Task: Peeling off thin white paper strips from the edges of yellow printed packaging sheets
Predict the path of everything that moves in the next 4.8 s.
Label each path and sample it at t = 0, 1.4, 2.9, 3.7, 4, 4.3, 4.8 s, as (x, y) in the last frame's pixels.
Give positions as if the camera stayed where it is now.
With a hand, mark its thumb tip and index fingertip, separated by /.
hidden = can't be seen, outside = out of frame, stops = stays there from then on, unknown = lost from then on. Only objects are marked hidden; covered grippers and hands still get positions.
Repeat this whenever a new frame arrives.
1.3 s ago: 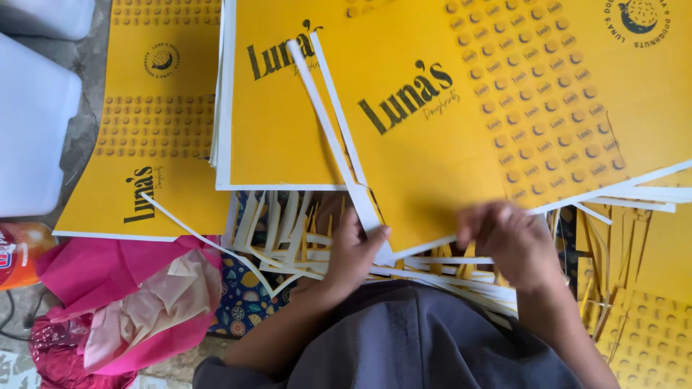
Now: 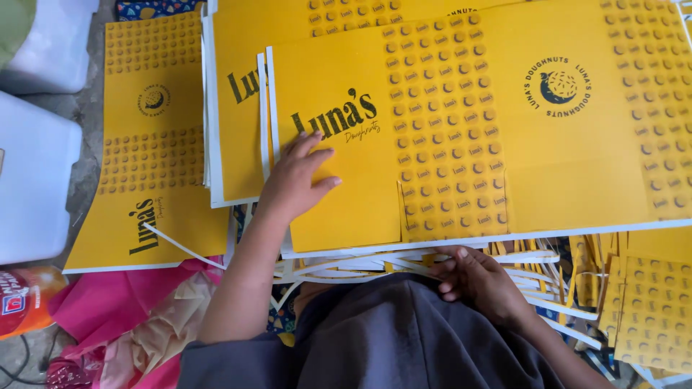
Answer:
yellow printed packaging sheet: (484, 124) (483, 128) (457, 138) (447, 134) (446, 131) (419, 127) (400, 133)
thin white paper edge strip: (454, 242) (464, 257) (517, 262) (542, 285) (540, 280) (535, 284) (552, 301)
left hand: (338, 181)/(332, 151) (430, 136)/(428, 104) (410, 153)/(412, 120) (468, 182)/(462, 140) (460, 187)/(459, 146) (428, 180)/(430, 139) (405, 185)/(408, 145)
right hand: (460, 250)/(438, 250) (498, 253)/(485, 272) (601, 251)/(587, 259) (578, 282)/(560, 305) (630, 280)/(588, 275) (605, 276)/(575, 286) (612, 283)/(597, 297)

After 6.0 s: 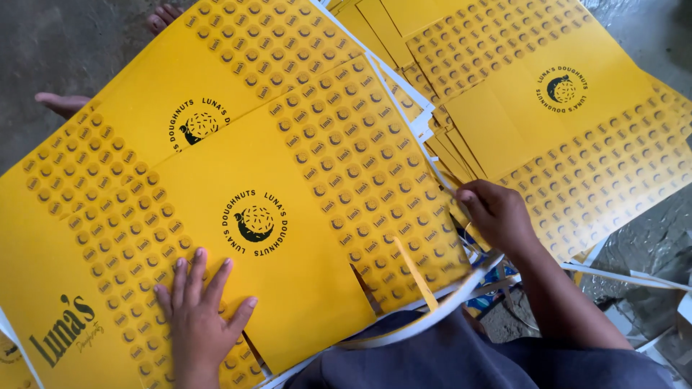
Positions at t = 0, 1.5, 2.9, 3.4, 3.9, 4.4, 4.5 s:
yellow printed packaging sheet: (208, 251) (214, 247) (213, 247) (216, 244) (214, 231) (203, 205) (203, 204)
thin white paper edge strip: (476, 279) (455, 257) (454, 254) (451, 244) (340, 289) stops
left hand: (252, 300)/(229, 262) (250, 297)/(225, 261) (249, 298)/(225, 262) (251, 298)/(225, 262) (249, 285)/(221, 251) (227, 255)/(193, 224) (230, 261)/(196, 230)
right hand: (459, 194)/(456, 194) (423, 145)/(423, 154) (412, 102)/(417, 91) (401, 64)/(405, 73) (394, 150)/(418, 105) (425, 239)/(439, 198) (468, 194)/(464, 169)

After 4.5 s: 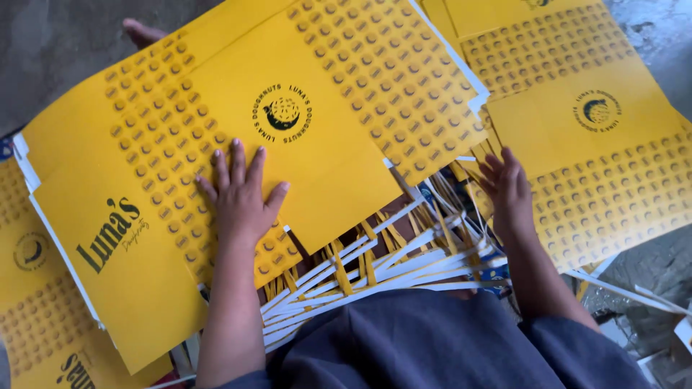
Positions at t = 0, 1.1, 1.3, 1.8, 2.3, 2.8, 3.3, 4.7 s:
yellow printed packaging sheet: (247, 151) (566, 125) (618, 110) (649, 107) outside stops
yellow printed packaging sheet: (195, 45) (195, 45) (195, 45) (195, 45) (195, 45) (195, 45) (195, 45) (265, 125)
left hand: (286, 184)/(262, 150) (480, 229)/(497, 206) (478, 232)/(491, 211) (442, 231)/(451, 208) (265, 241)/(250, 220) (201, 301)/(167, 280) (165, 319)/(143, 297) (91, 358)/(52, 366)
right hand: (508, 170)/(506, 150) (616, 275)/(611, 275) (630, 275)/(619, 278) (602, 263)/(606, 269) (556, 197)/(610, 204) (339, 202)/(334, 182) (245, 258)/(217, 219) (286, 217)/(259, 221)

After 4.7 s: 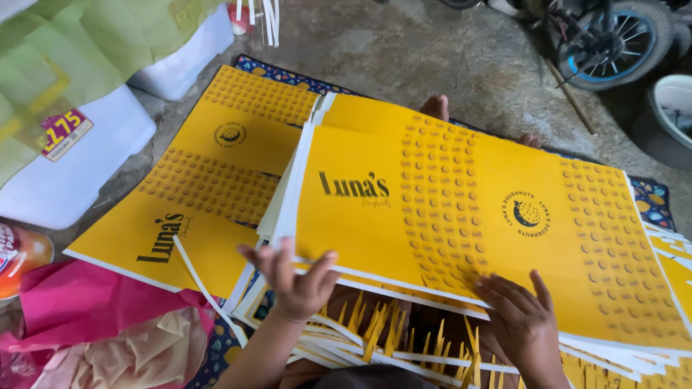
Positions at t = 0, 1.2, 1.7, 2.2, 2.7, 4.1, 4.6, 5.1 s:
yellow printed packaging sheet: (481, 221) (563, 246) (540, 239) (541, 235) (551, 240) (560, 255) (571, 270) (565, 273)
thin white paper edge strip: (454, 298) (451, 362) (455, 370) (445, 364) (431, 364) (406, 353) (376, 325) (360, 313)
left hand: (340, 268)/(331, 253) (431, 325)/(424, 298) (386, 281)/(385, 292) (368, 285)/(375, 297) (400, 307)/(390, 305) (396, 311)/(393, 315) (396, 341)/(384, 319) (363, 327)/(351, 299)
right hand: (493, 302)/(479, 288) (456, 303)/(457, 271) (469, 305)/(465, 281) (426, 280)/(422, 251) (430, 238)/(429, 218) (465, 249)/(471, 228) (494, 248)/(499, 232) (421, 347)/(398, 347)

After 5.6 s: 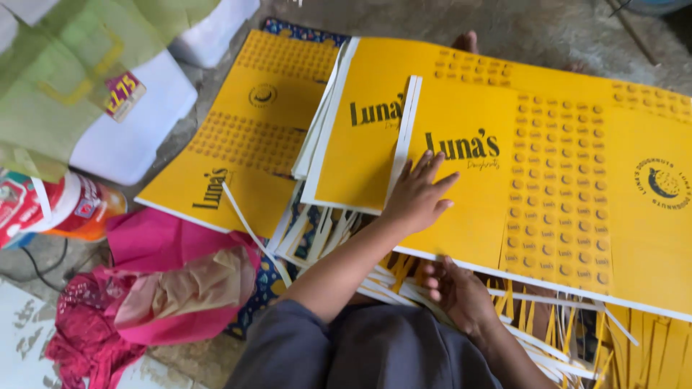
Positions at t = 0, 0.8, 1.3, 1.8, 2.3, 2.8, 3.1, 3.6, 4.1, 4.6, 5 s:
yellow printed packaging sheet: (600, 189) (602, 202) (616, 198) (613, 203) (596, 208) (536, 206) (544, 200) (540, 197) (535, 199) (506, 210) (500, 205)
thin white paper edge strip: (454, 263) (461, 270) (501, 277) (508, 283) (520, 296) (513, 310) (522, 313) (526, 315) (523, 330) (520, 339) (515, 334)
left hand: (451, 202)/(457, 173) (462, 193)/(465, 164) (463, 193)/(466, 166) (463, 194)/(468, 166) (445, 200)/(449, 170) (416, 196)/(425, 167) (520, 229)/(527, 205) (522, 223)/(527, 204) (517, 224)/(524, 204) (479, 229)/(493, 210) (511, 219)/(516, 186)
right hand: (446, 259)/(433, 265) (443, 262)/(434, 266) (503, 277)/(479, 280) (517, 285)/(506, 286) (552, 313)/(545, 311) (564, 325)/(558, 331) (550, 322)/(539, 323) (538, 316)/(531, 323) (534, 331)/(530, 343) (612, 374)/(590, 368) (584, 356)/(571, 355)

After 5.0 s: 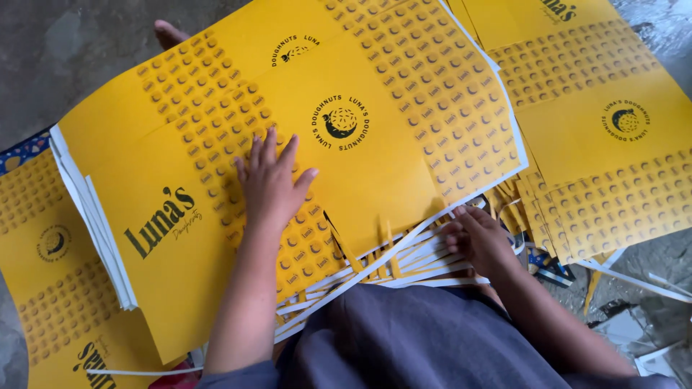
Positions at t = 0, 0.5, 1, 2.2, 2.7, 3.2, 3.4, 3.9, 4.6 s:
yellow printed packaging sheet: (297, 168) (297, 166) (289, 167) (269, 167) (271, 168) (268, 163) (269, 162) (270, 156) (266, 153)
thin white paper edge strip: (411, 236) (420, 240) (431, 244) (442, 249) (454, 252) (465, 246) (467, 247) (474, 240) (484, 235)
left hand: (314, 171)/(295, 139) (343, 151)/(321, 122) (330, 164)/(313, 129) (348, 145)/(328, 112) (347, 148)/(329, 114) stops
right hand: (458, 209)/(454, 212) (461, 216)/(463, 231) (513, 212)/(489, 214) (486, 222)/(486, 225) (479, 200)/(474, 201) (477, 182)/(471, 176) (470, 170)/(466, 167) (471, 155)/(466, 152) (471, 126)/(473, 126)

